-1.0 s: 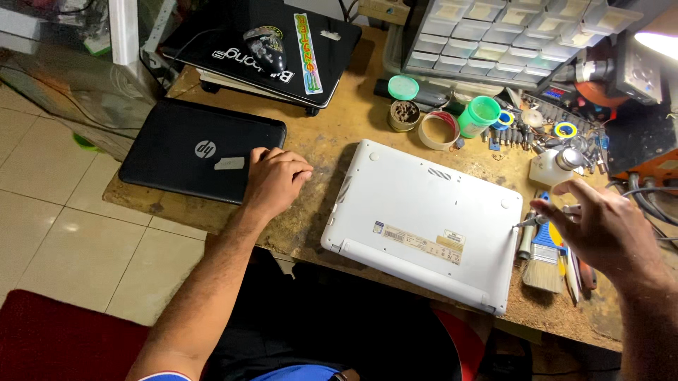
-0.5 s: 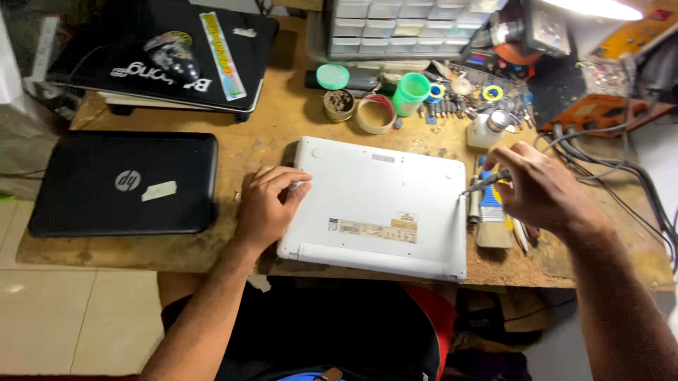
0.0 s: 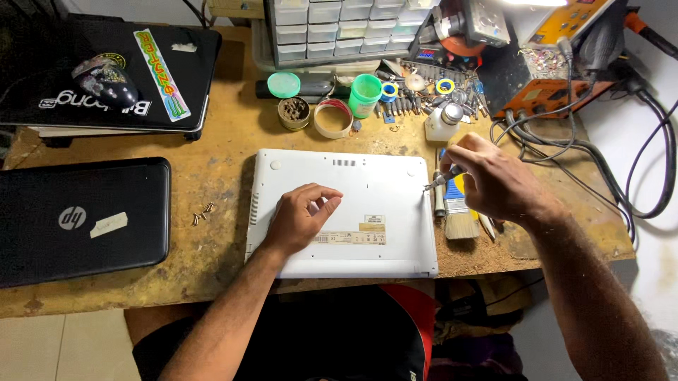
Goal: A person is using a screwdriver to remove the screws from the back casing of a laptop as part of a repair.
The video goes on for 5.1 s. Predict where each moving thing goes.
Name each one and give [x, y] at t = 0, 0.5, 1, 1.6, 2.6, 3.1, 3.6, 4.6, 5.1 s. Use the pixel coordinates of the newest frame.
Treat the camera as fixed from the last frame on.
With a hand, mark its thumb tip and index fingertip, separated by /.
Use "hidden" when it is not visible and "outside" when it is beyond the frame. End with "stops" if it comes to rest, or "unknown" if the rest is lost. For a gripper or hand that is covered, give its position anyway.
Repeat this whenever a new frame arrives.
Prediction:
slim black and silver screwdriver: [445, 177] [448, 176] [442, 179] [441, 176] [446, 178] [442, 183] [442, 182] [356, 211] [345, 218]
left hand: [340, 201]/[341, 198] [341, 199]/[341, 198] [339, 201]/[340, 199] [338, 198]/[339, 196] [340, 197]/[341, 197] [339, 199]/[339, 198] [340, 199]/[341, 194] [312, 219]/[309, 217] [302, 206]/[308, 222]
right hand: [458, 174]/[446, 164] [452, 177]/[447, 165] [444, 172]/[439, 154] [444, 178]/[438, 165] [450, 175]/[447, 165] [448, 174]/[445, 164] [447, 187]/[448, 174] [368, 211]/[376, 205] [356, 217]/[358, 215]

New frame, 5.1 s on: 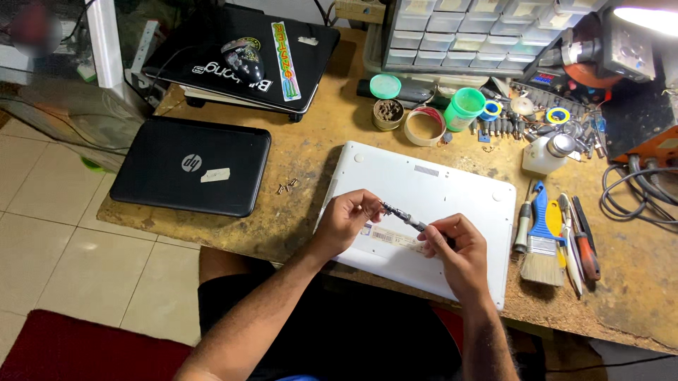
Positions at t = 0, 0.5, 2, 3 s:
slim black and silver screwdriver: [417, 225] [415, 222] [414, 218] [224, 149]
left hand: [380, 201]/[381, 219] [385, 208]/[386, 206] [345, 179]/[346, 178] [228, 150]/[221, 148]
right hand: [429, 227]/[431, 226] [429, 225]/[415, 222] [420, 226]/[413, 220] [450, 217]/[452, 209]

